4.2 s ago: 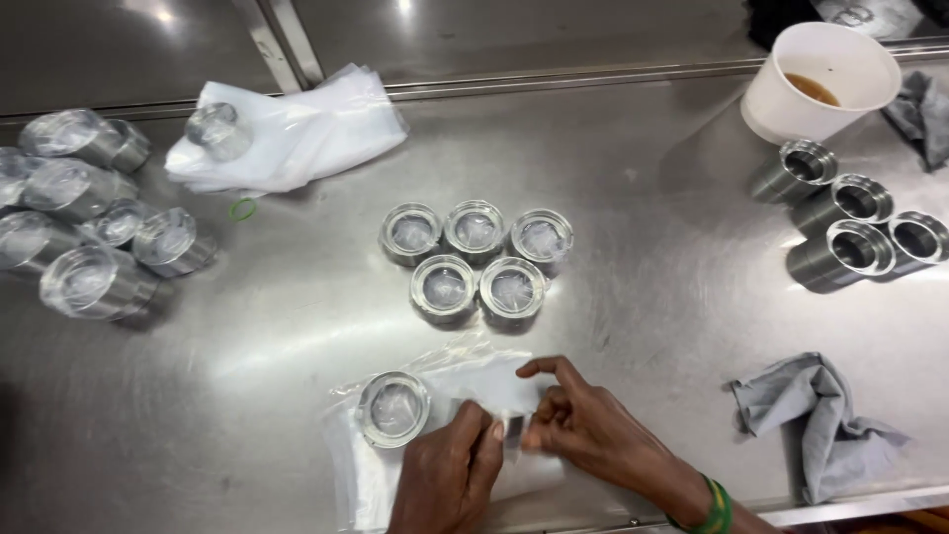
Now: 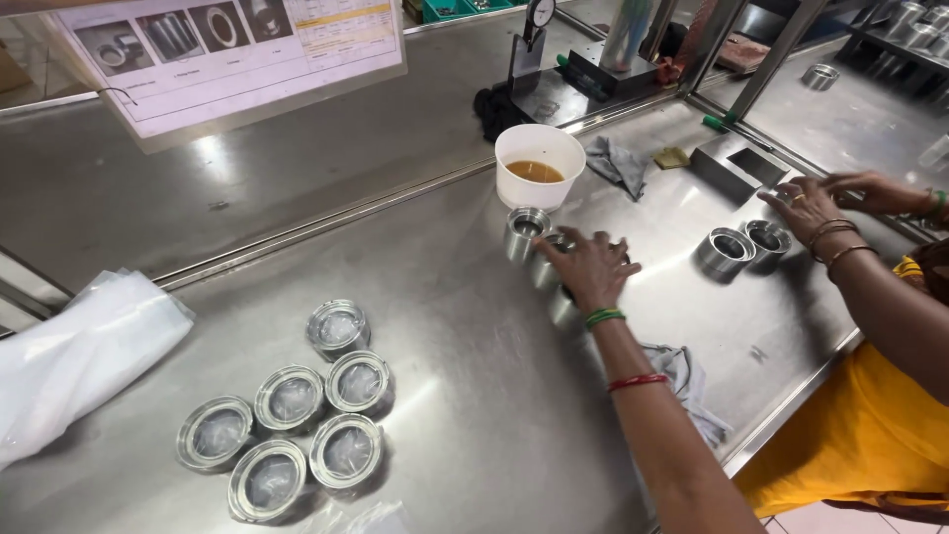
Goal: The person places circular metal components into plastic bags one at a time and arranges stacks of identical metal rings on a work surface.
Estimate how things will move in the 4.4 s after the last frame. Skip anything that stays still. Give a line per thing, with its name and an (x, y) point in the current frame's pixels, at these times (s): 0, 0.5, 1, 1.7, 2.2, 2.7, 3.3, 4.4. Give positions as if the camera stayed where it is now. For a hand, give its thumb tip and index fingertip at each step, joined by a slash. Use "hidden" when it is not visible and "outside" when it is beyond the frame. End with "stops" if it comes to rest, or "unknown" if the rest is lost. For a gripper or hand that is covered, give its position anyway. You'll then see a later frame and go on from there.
shiny metal ring: (572, 297) (549, 311) (540, 406) outside outside outside (435, 530) (454, 532)
shiny metal ring: hidden (580, 274) (539, 358) stops
shiny metal ring: (552, 252) (522, 271) (478, 351) stops
shiny metal ring: (525, 231) (517, 237) (487, 299) stops
clear plastic bag: hidden hidden hidden outside outside outside outside (454, 532)
right hand: (536, 243)/(564, 230) (501, 273)/(522, 246) (506, 435)/(561, 354) outside/(404, 533) outside outside outside/(436, 508) outside/(435, 502)

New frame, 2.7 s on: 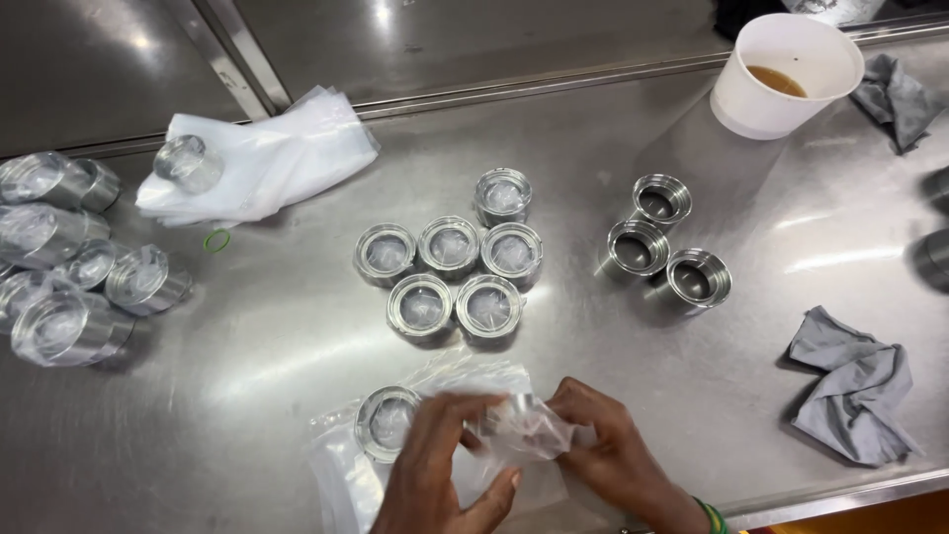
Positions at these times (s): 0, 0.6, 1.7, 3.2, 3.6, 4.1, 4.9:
bagged metal ring: (385, 255) (385, 255) (385, 255) (385, 255) (385, 255) (385, 255) (52, 383)
bagged metal ring: (448, 248) (448, 248) (448, 248) (448, 248) (448, 248) (435, 243) (99, 312)
bagged metal ring: (512, 254) (512, 254) (512, 254) (512, 254) (512, 254) (499, 236) (167, 311)
bagged metal ring: (421, 307) (421, 307) (421, 307) (421, 307) (421, 307) (421, 307) (46, 499)
bagged metal ring: (488, 309) (488, 309) (488, 309) (488, 309) (488, 309) (471, 299) (114, 403)
shiny metal ring: (503, 196) (503, 196) (503, 196) (503, 196) (503, 196) (482, 184) (212, 238)
shiny metal ring: (512, 424) (546, 384) (559, 393) (601, 381) (556, 293) (529, 283) (232, 340)
clear plastic bag: (503, 196) (503, 196) (503, 196) (503, 196) (503, 196) (480, 183) (178, 243)
clear plastic bag: (526, 429) (546, 389) (559, 394) (601, 381) (556, 293) (529, 283) (233, 340)
left hand: (511, 458)/(499, 407) (564, 419)/(529, 385) (545, 417)/(531, 398) (546, 433)/(536, 418) (489, 358)/(484, 339) (479, 213)/(477, 193) (240, 405)/(132, 364)
right hand: (536, 446)/(530, 418) (554, 433)/(561, 365) (545, 411)/(558, 360) (592, 353)/(590, 339) (548, 294)/(563, 243) (486, 343)/(485, 233) (204, 407)/(168, 326)

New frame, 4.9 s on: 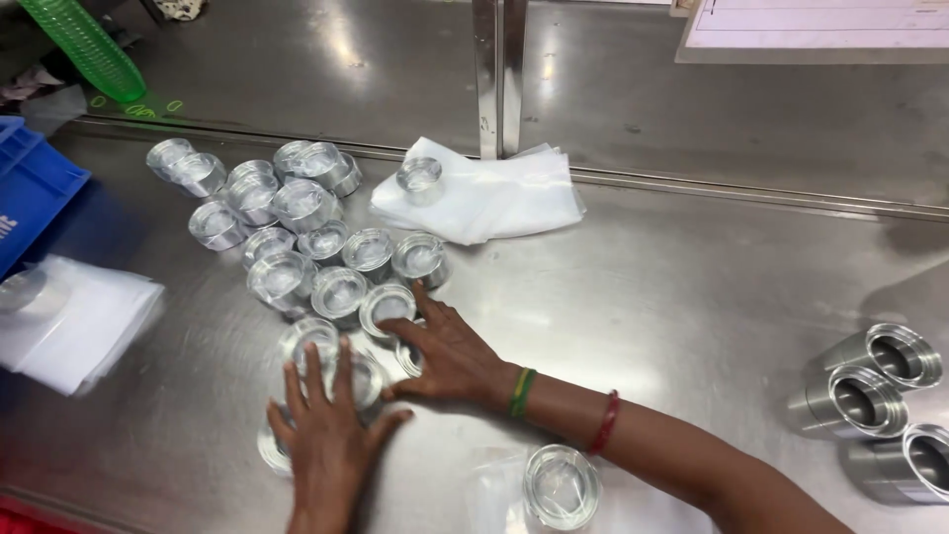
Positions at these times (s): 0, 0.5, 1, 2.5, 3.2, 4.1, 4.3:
bagged metal ring: (310, 346) (290, 326) (347, 361) stops
bagged metal ring: (285, 445) (249, 383) (349, 432) stops
bagged metal ring: (356, 383) (336, 352) (379, 390) stops
shiny metal ring: (908, 466) (908, 466) (917, 463) outside outside (835, 421) (835, 421)
shiny metal ring: (853, 403) (853, 403) (853, 403) (853, 403) (853, 403) (859, 502) outside
clear plastic bag: (418, 353) (417, 326) hidden hidden hidden hidden hidden
clear plastic bag: hidden hidden hidden outside outside (835, 421) (835, 421)
left hand: (416, 418)/(347, 346) (372, 381)/(325, 320) outside outside/(705, 520) outside outside outside
right hand: (393, 408)/(382, 324) (565, 377)/(559, 340) (870, 482)/(942, 425) outside outside/(801, 494) (792, 522)/(812, 450) outside/(822, 495)

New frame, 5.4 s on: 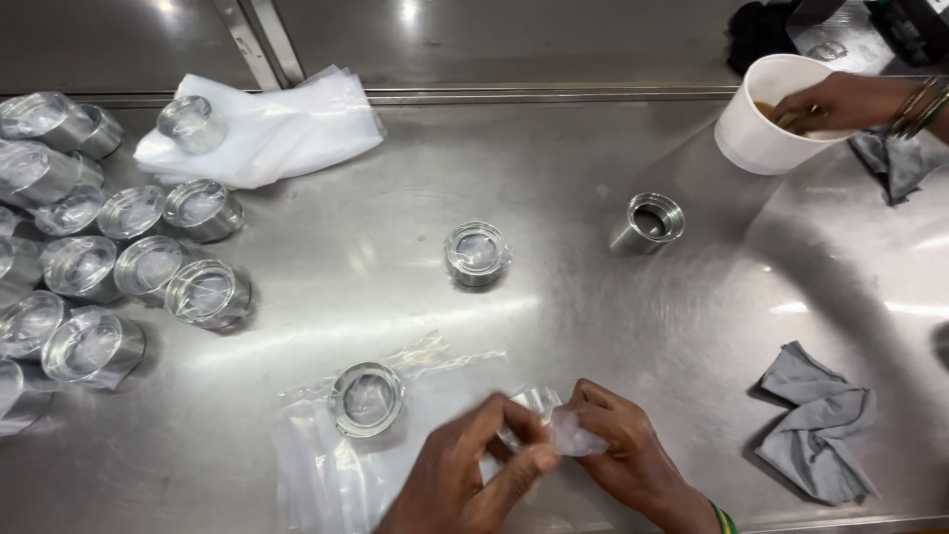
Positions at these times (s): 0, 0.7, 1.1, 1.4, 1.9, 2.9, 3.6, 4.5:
shiny metal ring: (537, 415) (556, 382) (520, 255) (511, 241) stops
shiny metal ring: (649, 223) (649, 223) (649, 223) (647, 240) (492, 442) (537, 427) (527, 398) (501, 378)
clear plastic bag: (560, 426) (557, 385) (520, 255) (511, 241) stops
clear plastic bag: hidden hidden hidden (486, 439) (477, 462) (553, 424) (530, 412) (518, 379)
left hand: (535, 440)/(530, 438) (566, 442)/(539, 399) (512, 442)/(509, 421) (482, 444)/(482, 437) (458, 438)/(459, 452) (544, 415)/(544, 410) (541, 437)/(505, 381) (531, 398)/(506, 365)
right hand: (549, 441)/(543, 419) (552, 396)/(571, 352) (530, 231)/(533, 222) (607, 263)/(632, 216) (486, 466)/(495, 388) (531, 447)/(545, 409) (538, 405)/(532, 391) (537, 379)/(516, 363)

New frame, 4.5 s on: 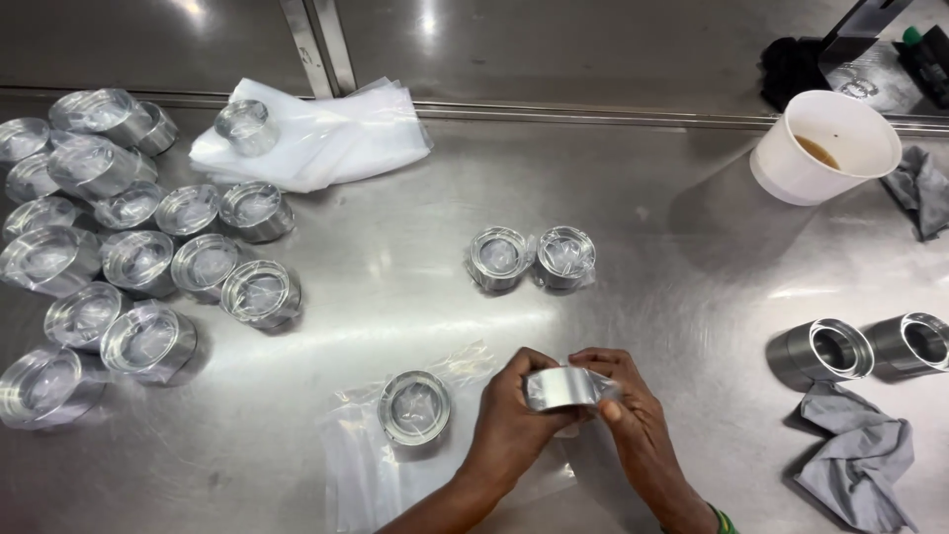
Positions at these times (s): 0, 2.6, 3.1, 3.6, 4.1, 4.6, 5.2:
shiny metal ring: (562, 389) (343, 266) stops
shiny metal ring: hidden hidden (796, 350) (726, 340) (579, 437) (552, 450) (560, 395)
shiny metal ring: hidden (780, 288) (780, 288) (751, 285) (657, 273) stops
clear plastic bag: (569, 390) (343, 265) stops
clear plastic bag: hidden hidden hidden hidden (536, 452) (552, 450) (580, 430)
right hand: (599, 392)/(572, 375) (543, 324)/(541, 322) (746, 336)/(795, 287) (655, 363)/(710, 291) (567, 450)/(550, 364) (529, 482)/(520, 385) (560, 422)/(556, 425)

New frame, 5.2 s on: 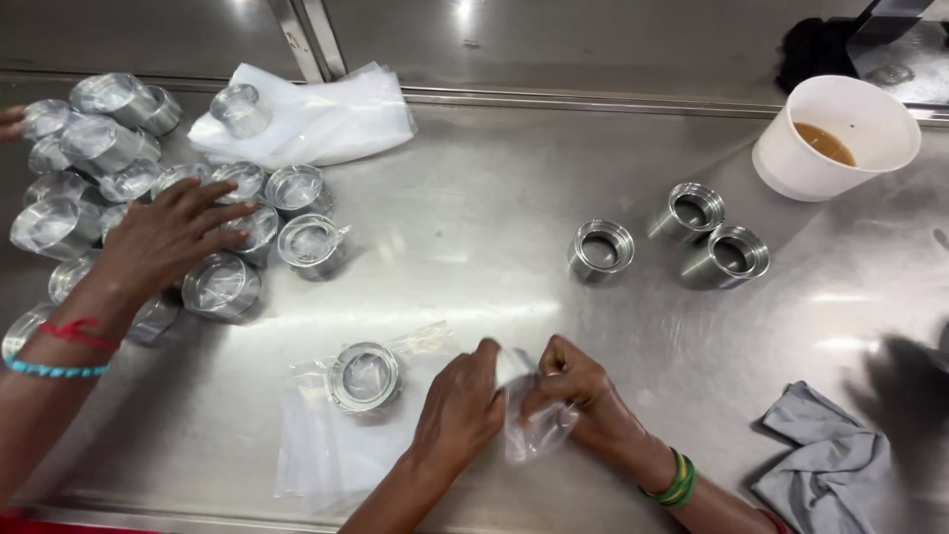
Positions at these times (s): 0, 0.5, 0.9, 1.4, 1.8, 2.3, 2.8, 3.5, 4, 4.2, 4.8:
shiny metal ring: (517, 378) (539, 373) (463, 301) (471, 255) stops
shiny metal ring: (599, 251) (599, 251) (599, 251) (564, 340) (457, 412) (495, 405) (520, 381) (539, 312) (486, 286) stops
shiny metal ring: (730, 257) (730, 257) (730, 257) (730, 257) (730, 257) (730, 257) (730, 257) (730, 257) (742, 256) (720, 279) (454, 415)
clear plastic bag: (534, 415) (539, 379) (463, 301) (471, 255) stops
clear plastic bag: hidden hidden hidden (459, 431) (463, 426) (515, 419) (531, 388) (539, 312) (486, 286) stops
clear plastic bag: hidden hidden hidden hidden hidden hidden hidden hidden (445, 419) (466, 427) (464, 437)
left hand: (502, 394)/(493, 364) (543, 441)/(516, 392) (486, 403)/(469, 392) (476, 417)/(458, 406) (443, 396)/(432, 408) (526, 407)/(524, 400) (525, 393)/(495, 372) (494, 447)/(481, 401) (459, 448)/(432, 452) (479, 416)/(462, 414) (436, 411)/(428, 422)
right hand: (527, 408)/(523, 411) (554, 369)/(577, 324) (475, 277)/(483, 267) (547, 378)/(559, 301) (459, 395)/(484, 352) (519, 411)/(513, 379) (551, 419)/(534, 397) (512, 304)/(532, 268) (649, 217)/(700, 186) (666, 280)/(714, 245) (476, 394)/(497, 358)

